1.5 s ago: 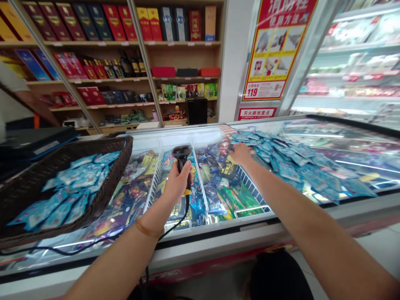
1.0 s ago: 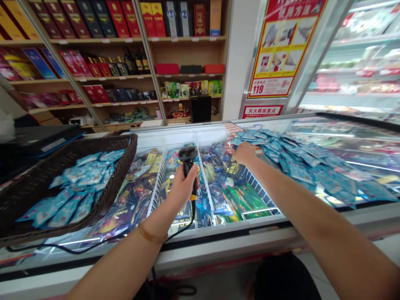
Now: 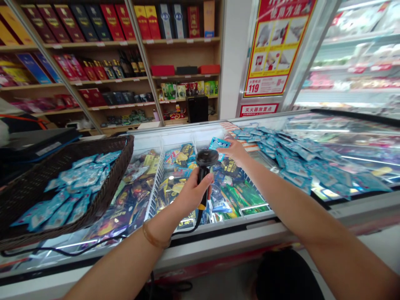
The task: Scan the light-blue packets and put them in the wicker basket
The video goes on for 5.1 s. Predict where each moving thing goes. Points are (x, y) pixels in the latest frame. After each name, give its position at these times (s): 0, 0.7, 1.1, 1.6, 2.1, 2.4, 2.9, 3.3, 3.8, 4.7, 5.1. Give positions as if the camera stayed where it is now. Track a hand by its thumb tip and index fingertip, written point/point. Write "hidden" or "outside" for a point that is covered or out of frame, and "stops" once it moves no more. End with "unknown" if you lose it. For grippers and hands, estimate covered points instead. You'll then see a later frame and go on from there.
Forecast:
black handheld barcode scanner: (205, 167) (214, 169) (192, 163) (46, 189) (143, 155) (182, 159) (189, 164) (191, 166) (198, 169) (210, 171) (210, 170)
light-blue packet: (219, 144) (219, 138) (210, 149) hidden hidden hidden hidden hidden hidden hidden hidden
light-blue packet: hidden hidden hidden hidden hidden hidden hidden (218, 156) (222, 147) (216, 141) (216, 141)
left hand: (214, 173)/(209, 178) (221, 180)/(215, 183) (203, 165)/(199, 173) (40, 167)/(60, 177) (154, 150)/(155, 157) (192, 157)/(191, 164) (198, 167)/(196, 174) (201, 168)/(198, 175) (207, 172)/(203, 179) (219, 181)/(214, 183) (219, 181)/(213, 185)
right hand: (215, 149)/(219, 146) (221, 137)/(220, 138) (208, 143)/(215, 148) (108, 144)/(116, 142) (199, 151)/(198, 145) (233, 149)/(236, 143) (235, 149)/(241, 147) (217, 156)/(220, 159) (220, 150)/(225, 142) (216, 141)/(218, 143) (215, 143)/(219, 145)

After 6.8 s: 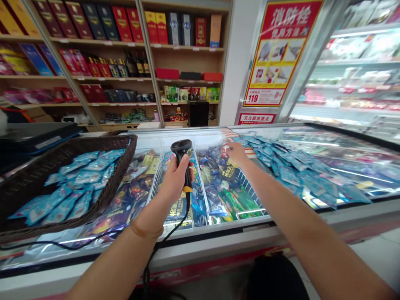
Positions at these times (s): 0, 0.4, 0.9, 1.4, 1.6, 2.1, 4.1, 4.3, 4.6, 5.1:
black handheld barcode scanner: (182, 157) (188, 161) (191, 164) (195, 166) (197, 168) (211, 172) (164, 150) (185, 151) (198, 159) (197, 163)
light-blue packet: hidden hidden (226, 152) (223, 155) (222, 157) (219, 146) hidden hidden hidden hidden
left hand: (191, 153)/(187, 161) (197, 163)/(193, 170) (200, 167)/(195, 173) (204, 170)/(200, 174) (206, 172)/(202, 178) (219, 183)/(212, 184) (174, 144)/(173, 154) (194, 149)/(191, 157) (207, 162)/(203, 167) (207, 164)/(201, 168)

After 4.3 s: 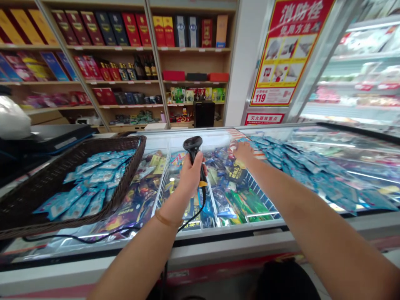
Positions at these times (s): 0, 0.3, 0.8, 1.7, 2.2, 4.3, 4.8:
black handheld barcode scanner: (194, 152) (207, 161) (206, 164) (221, 169) (226, 171) (193, 161) (197, 165)
light-blue packet: hidden hidden (222, 160) (231, 146) (230, 144) hidden hidden
left hand: (204, 151)/(200, 158) (216, 163)/(211, 168) (216, 165)/(210, 170) (232, 177)/(225, 180) (236, 181)/(228, 182) (200, 165)/(198, 171) (206, 167)/(201, 172)
right hand: (234, 150)/(237, 145) (236, 151)/(243, 152) (222, 156)/(229, 151) (230, 144)/(234, 147) (230, 141)/(233, 147) (240, 145)/(239, 145) (221, 160)/(221, 162)

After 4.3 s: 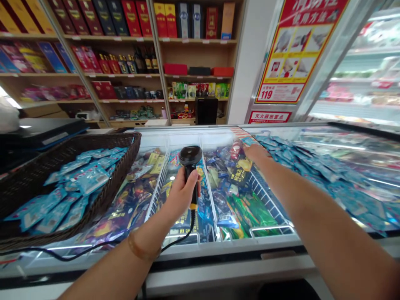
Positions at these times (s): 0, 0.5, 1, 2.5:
black handheld barcode scanner: (191, 164) (195, 169) (199, 172) (202, 174)
left hand: (198, 170)/(196, 176) (205, 174)/(200, 177) (208, 177)/(203, 180) (213, 177)/(206, 183)
right hand: (244, 145)/(243, 145) (223, 162)/(223, 164) unknown

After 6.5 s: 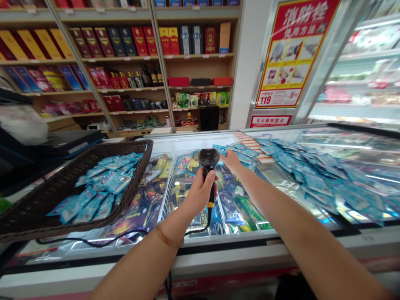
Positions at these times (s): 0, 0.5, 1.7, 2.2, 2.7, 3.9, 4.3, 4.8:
black handheld barcode scanner: (209, 166) (211, 166) (216, 171) (136, 158) (146, 160) (204, 169) (212, 170) (217, 172)
light-blue packet: hidden (225, 149) (217, 143) (169, 146) hidden hidden hidden hidden
light-blue packet: hidden hidden hidden hidden hidden (235, 148) (223, 145) (218, 144)
left hand: (217, 169)/(213, 174) (219, 170)/(214, 176) (226, 178)/(220, 181) (133, 144)/(141, 156) (146, 145)/(153, 158) (209, 169)/(207, 174) (219, 175)/(215, 178) (226, 180)/(220, 184)

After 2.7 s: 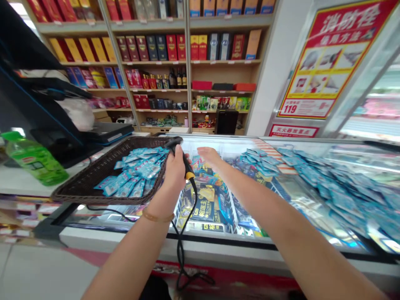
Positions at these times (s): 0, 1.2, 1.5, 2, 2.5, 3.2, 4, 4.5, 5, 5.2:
black handheld barcode scanner: (179, 153) (227, 168) (235, 170) (240, 173) (227, 167) (140, 157) (219, 164) (218, 165) (223, 165) (231, 168)
light-blue packet: hidden (255, 154) (245, 149) (241, 147) (235, 154) hidden hidden hidden hidden hidden
light-blue packet: hidden hidden hidden hidden hidden hidden hidden (268, 163) (264, 153) (261, 147)
left hand: (181, 141)/(183, 152) (234, 168)/(228, 173) (244, 175)/(237, 179) (249, 181)/(241, 185) (235, 167)/(228, 173) (139, 146)/(144, 156) (222, 159)/(220, 168) (222, 162)/(219, 169) (226, 164)/(224, 174) (241, 176)/(232, 178)
right hand: (195, 152)/(196, 151) (259, 154)/(257, 154) (247, 149)/(247, 152) (245, 150)/(244, 154) (235, 152)/(237, 157) (164, 144)/(166, 142) (259, 160)/(265, 157) (264, 167)/(272, 163) unknown

